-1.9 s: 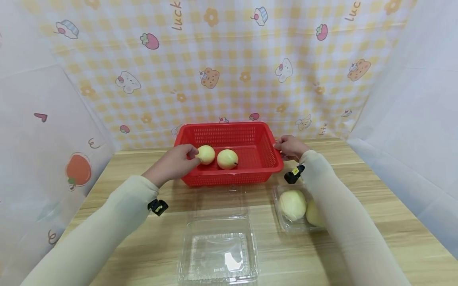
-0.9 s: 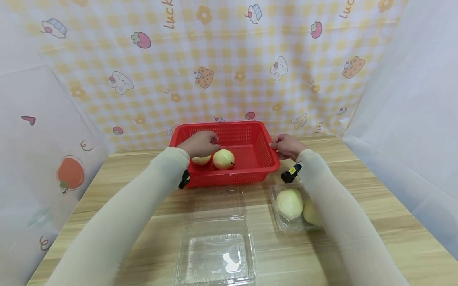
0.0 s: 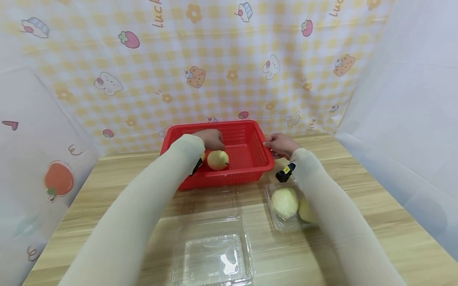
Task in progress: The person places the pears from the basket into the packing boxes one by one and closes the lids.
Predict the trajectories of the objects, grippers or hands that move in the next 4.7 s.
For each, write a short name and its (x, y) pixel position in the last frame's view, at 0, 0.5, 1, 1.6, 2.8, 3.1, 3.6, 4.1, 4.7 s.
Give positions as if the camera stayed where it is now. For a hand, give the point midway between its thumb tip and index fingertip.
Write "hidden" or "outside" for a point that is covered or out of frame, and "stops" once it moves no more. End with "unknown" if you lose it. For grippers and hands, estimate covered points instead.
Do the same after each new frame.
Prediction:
pale yellow pear: (218, 160) (218, 160) (219, 160) (219, 162) (220, 157) (222, 154) (222, 155) (224, 152) (224, 147)
left hand: (221, 149) (225, 153) (222, 157) (222, 161) (224, 157) (227, 157) (226, 158) (226, 154) (224, 150)

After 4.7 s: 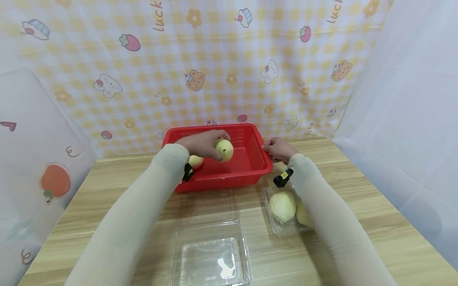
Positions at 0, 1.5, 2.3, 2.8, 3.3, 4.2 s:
pale yellow pear: (223, 150) (213, 160) (212, 172) (217, 187) (220, 203) (222, 236)
left hand: (223, 152) (214, 163) (214, 177) (219, 193) (222, 210) (223, 244)

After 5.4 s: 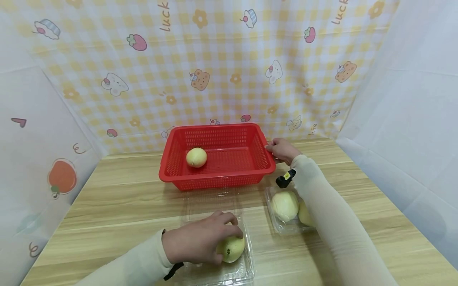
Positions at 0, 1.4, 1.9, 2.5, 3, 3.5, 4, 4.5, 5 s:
pale yellow pear: (230, 246) (231, 255) stops
left hand: (229, 252) (223, 247) (220, 238) (214, 209) (207, 188) (204, 169) (203, 154) (198, 147) (195, 143)

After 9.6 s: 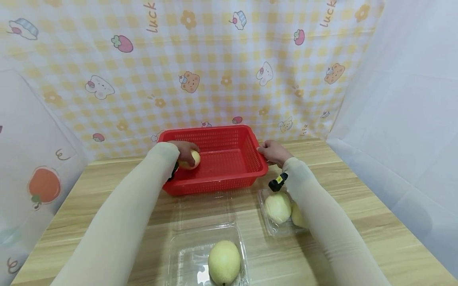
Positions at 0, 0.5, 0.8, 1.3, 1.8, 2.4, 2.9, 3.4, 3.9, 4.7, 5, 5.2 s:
pale yellow pear: (190, 160) (190, 155) (191, 151) (196, 145) (189, 152) (186, 161) (187, 171) (180, 181) (181, 199) (185, 235) (186, 251) (187, 260)
left hand: (193, 159) (195, 157) (196, 152) (199, 148) (193, 153) (190, 162) (190, 173) (184, 184) (184, 202) (188, 240) (188, 259) (187, 268)

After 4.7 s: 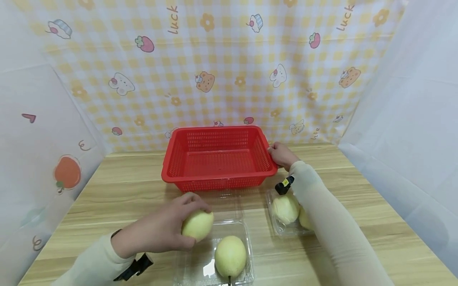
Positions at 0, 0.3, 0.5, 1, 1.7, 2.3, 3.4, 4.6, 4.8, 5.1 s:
pale yellow pear: (197, 226) (197, 241) (197, 249) (199, 257) (199, 257) (197, 254) stops
left hand: (199, 231) (198, 248) (197, 257) (200, 265) (201, 262) (198, 255) (188, 206) (180, 216) (178, 218) (179, 225)
right hand: (267, 151) (266, 150) (266, 150) (266, 151) (266, 151) (266, 151) (272, 145) (235, 206) (235, 209) (238, 210)

